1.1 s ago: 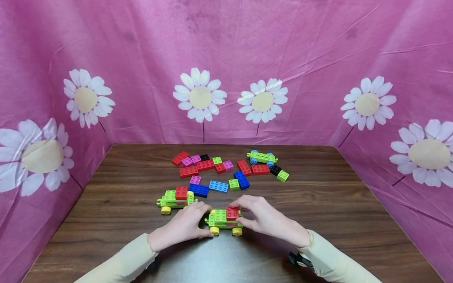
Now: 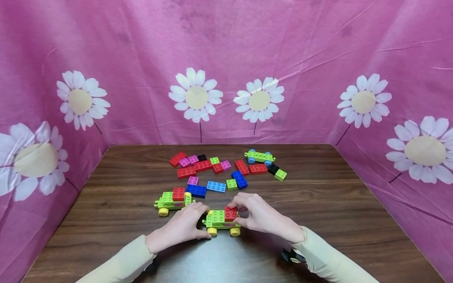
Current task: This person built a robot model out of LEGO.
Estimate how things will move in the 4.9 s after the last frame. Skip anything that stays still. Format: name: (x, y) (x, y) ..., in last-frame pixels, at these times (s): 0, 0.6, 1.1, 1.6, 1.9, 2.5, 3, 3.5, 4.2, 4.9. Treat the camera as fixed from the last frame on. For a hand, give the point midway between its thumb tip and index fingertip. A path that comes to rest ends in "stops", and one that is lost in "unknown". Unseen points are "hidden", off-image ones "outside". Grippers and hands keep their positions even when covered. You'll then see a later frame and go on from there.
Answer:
green toy wagon with yellow wheels: (222, 221) (222, 221) (222, 221) (218, 221) (213, 221) (210, 220) (205, 217) (194, 209) (181, 202) (181, 203)
green toy wagon with yellow wheels and red top: (175, 200) (175, 200) (175, 200) (175, 200) (175, 200) (175, 200) (167, 200) (151, 200) (134, 206) (136, 206)
small square red brick: (231, 214) (230, 214) (229, 214) (226, 214) (221, 213) (218, 213) (211, 211) (199, 202) (184, 194) (185, 195)
right hand: (235, 218) (235, 219) (233, 218) (229, 218) (224, 218) (221, 217) (225, 215) (229, 213) (227, 201) (224, 197)

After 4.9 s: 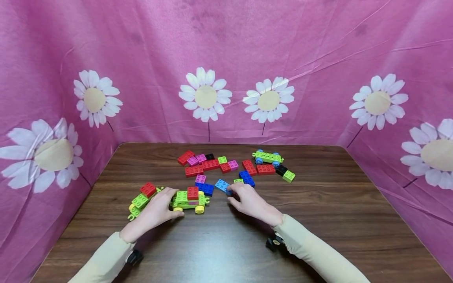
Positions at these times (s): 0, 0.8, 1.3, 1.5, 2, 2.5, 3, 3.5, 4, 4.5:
light blue flat brick: (224, 187) (233, 211) (232, 220) (232, 222) (233, 224) (233, 224) (234, 224) (234, 223) (233, 223) hidden
left hand: (184, 204) (187, 201) (208, 206) (221, 217) (227, 227) stops
right hand: (231, 197) (242, 214) (242, 221) (242, 223) (243, 227) (242, 227) (256, 192) (271, 167) (269, 172) (270, 178)

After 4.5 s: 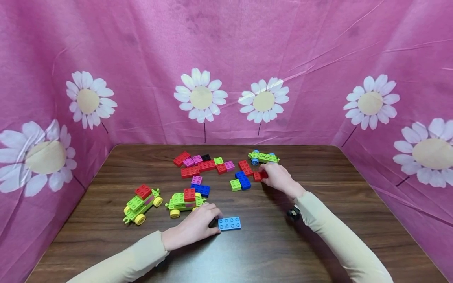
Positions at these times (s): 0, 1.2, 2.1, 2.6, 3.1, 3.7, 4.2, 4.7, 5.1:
red rectangular brick: (263, 175) (244, 215) (241, 220) (240, 220) (240, 220) (240, 220) (242, 220) (249, 223) (251, 224)
right hand: (266, 178) (245, 219) (241, 224) (240, 223) (239, 225) (240, 225) (239, 225) (247, 226) (250, 227)

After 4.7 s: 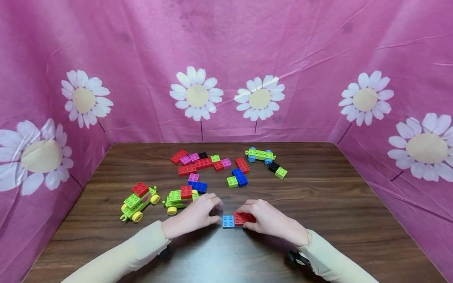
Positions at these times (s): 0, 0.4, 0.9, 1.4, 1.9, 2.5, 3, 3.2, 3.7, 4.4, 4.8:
red rectangular brick: (242, 165) (242, 165) (242, 165) (244, 166) (244, 166) (235, 166) (218, 202) (216, 214) (221, 220) stops
left hand: (226, 217) (239, 185) (248, 161) (247, 163) (245, 166) (238, 169) (219, 207) (218, 218) (223, 224) (230, 222) (230, 222)

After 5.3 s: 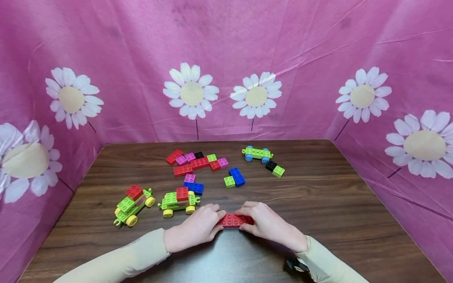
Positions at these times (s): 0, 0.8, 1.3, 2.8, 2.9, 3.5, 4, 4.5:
green toy wagon with yellow wheels: (178, 202) (178, 202) (178, 202) (209, 214) (212, 215) (227, 215) stops
small square red brick: (182, 193) (182, 193) hidden (212, 200) (216, 201) (229, 202) stops
light blue flat brick: (231, 228) (231, 228) (231, 228) (247, 224) (249, 225) (259, 225) stops
red rectangular brick: (243, 220) (243, 220) (242, 219) (259, 217) (261, 217) (272, 217) stops
red rectangular brick: (222, 221) (221, 221) (221, 221) (237, 217) (239, 216) (249, 215) stops
left hand: (229, 224) (228, 226) (206, 201) (210, 218) (215, 219) (229, 220) (158, 181) (144, 193)
right hand: (241, 224) (241, 225) (241, 225) (259, 220) (262, 221) (273, 221) stops

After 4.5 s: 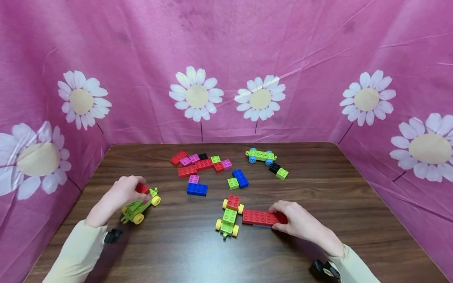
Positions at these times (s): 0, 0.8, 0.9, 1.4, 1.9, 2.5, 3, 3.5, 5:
green toy wagon with yellow wheels: (230, 216) (230, 216) (230, 216) (230, 216) (230, 216) (230, 216) (230, 216) (233, 220) (238, 222)
green toy wagon with yellow wheels and red top: (140, 206) (179, 211) (182, 212) (191, 214) (190, 214) (190, 215) (192, 215) (199, 218) (202, 222)
small square red brick: (234, 202) (234, 202) (234, 202) (234, 202) (234, 202) (234, 202) (234, 204) (235, 206) (239, 211)
light blue flat brick: (263, 226) (262, 226) (262, 226) (268, 209) (231, 189) (212, 200) (213, 204) (216, 207) (221, 212)
red rectangular brick: (275, 219) (275, 219) (275, 219) (284, 203) (245, 184) (224, 192) (225, 196) (230, 199) (234, 204)
red rectangular brick: (253, 217) (253, 217) (253, 217) (261, 198) (222, 176) (202, 190) (202, 194) (206, 196) (209, 203)
left hand: (149, 193) (185, 201) (187, 201) (196, 202) (195, 202) (195, 204) (196, 204) (204, 207) (208, 208)
right hand: (276, 223) (274, 222) (275, 222) (282, 205) (243, 186) (222, 196) (224, 200) (227, 203) (243, 207)

